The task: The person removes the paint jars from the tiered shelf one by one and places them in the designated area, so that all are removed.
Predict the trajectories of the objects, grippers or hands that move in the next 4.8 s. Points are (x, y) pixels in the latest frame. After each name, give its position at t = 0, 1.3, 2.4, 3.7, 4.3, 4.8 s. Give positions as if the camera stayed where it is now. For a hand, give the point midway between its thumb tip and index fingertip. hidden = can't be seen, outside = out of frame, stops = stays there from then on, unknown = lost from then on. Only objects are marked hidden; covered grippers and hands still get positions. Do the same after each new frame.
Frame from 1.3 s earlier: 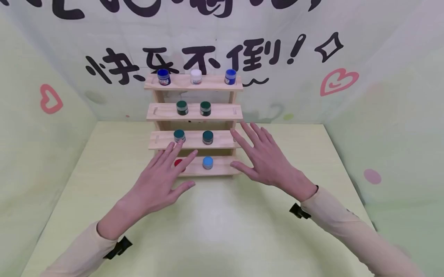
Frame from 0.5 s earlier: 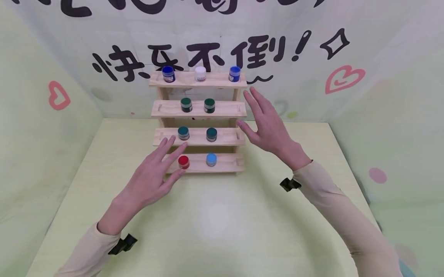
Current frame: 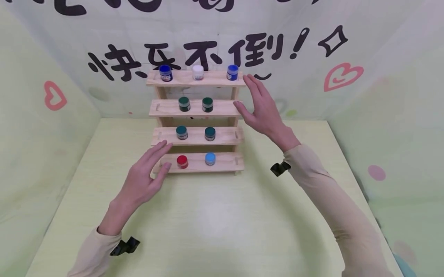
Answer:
blue paint jar: (232, 72) (232, 72) (232, 72) (265, 77) (267, 99) (263, 115)
left hand: (170, 155) (155, 161) (157, 161) (157, 157) stops
right hand: (241, 88) (235, 69) (233, 67) (266, 73) (268, 97) (263, 114)

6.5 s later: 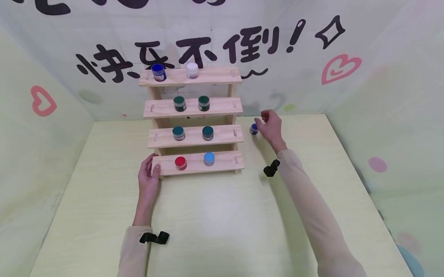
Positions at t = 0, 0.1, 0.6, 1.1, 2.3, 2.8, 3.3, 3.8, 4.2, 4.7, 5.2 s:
white paint jar: (192, 71) (192, 71) (192, 71) (192, 71) (192, 71) (192, 71) (192, 71) (193, 70) (198, 68) (212, 66) (221, 65)
right hand: (260, 116) (262, 112) (268, 93) (262, 78) (230, 59) (215, 61) (199, 64) (192, 66) (197, 65) (211, 62) (221, 61)

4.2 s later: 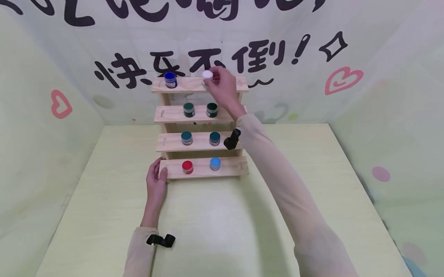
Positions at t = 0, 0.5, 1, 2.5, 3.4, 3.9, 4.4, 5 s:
white paint jar: (207, 77) (221, 75) (229, 74) (261, 77) (272, 88) (276, 98) (278, 109) (279, 124)
right hand: (207, 74) (220, 71) (230, 71) (262, 74) (272, 86) (277, 96) (279, 107) (280, 122)

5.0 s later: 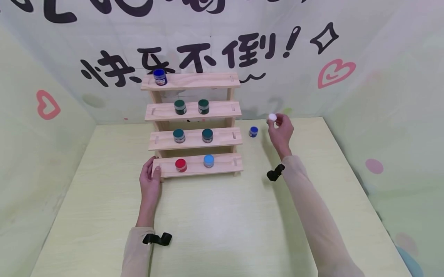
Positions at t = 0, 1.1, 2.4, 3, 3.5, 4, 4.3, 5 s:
white paint jar: (272, 119) (267, 130) (263, 132) stops
right hand: (274, 117) (269, 130) (271, 126) (270, 118) (267, 108) (267, 97) (264, 90) (253, 73)

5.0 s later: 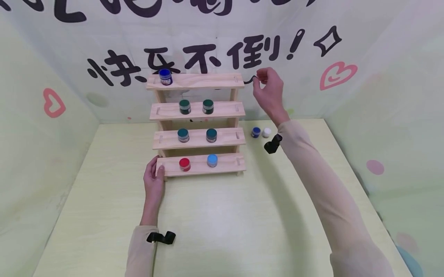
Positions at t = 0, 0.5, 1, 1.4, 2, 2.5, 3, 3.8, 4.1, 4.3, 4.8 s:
dark blue paint jar: (166, 77) (166, 77) (166, 77) (166, 77) (166, 77) (166, 77) (165, 76) (176, 75) (182, 75) (189, 74) (212, 69)
right hand: (258, 74) (240, 61) (219, 61) (203, 62) (183, 68) (169, 71) (165, 71) (175, 71) (181, 71) (188, 71) (212, 65)

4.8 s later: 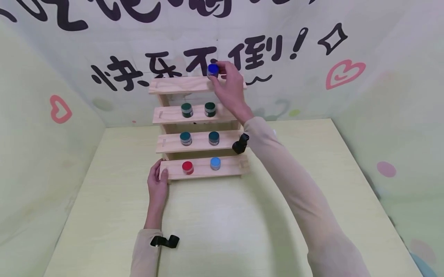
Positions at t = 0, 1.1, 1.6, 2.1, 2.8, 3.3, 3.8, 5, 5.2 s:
dark blue paint jar: (213, 72) (248, 70) (261, 76) (270, 87) (278, 101) (283, 112) (285, 124) (281, 135) (281, 135)
right hand: (213, 68) (248, 67) (262, 73) (271, 84) (280, 99) (285, 110) (287, 122) (285, 134) (286, 133)

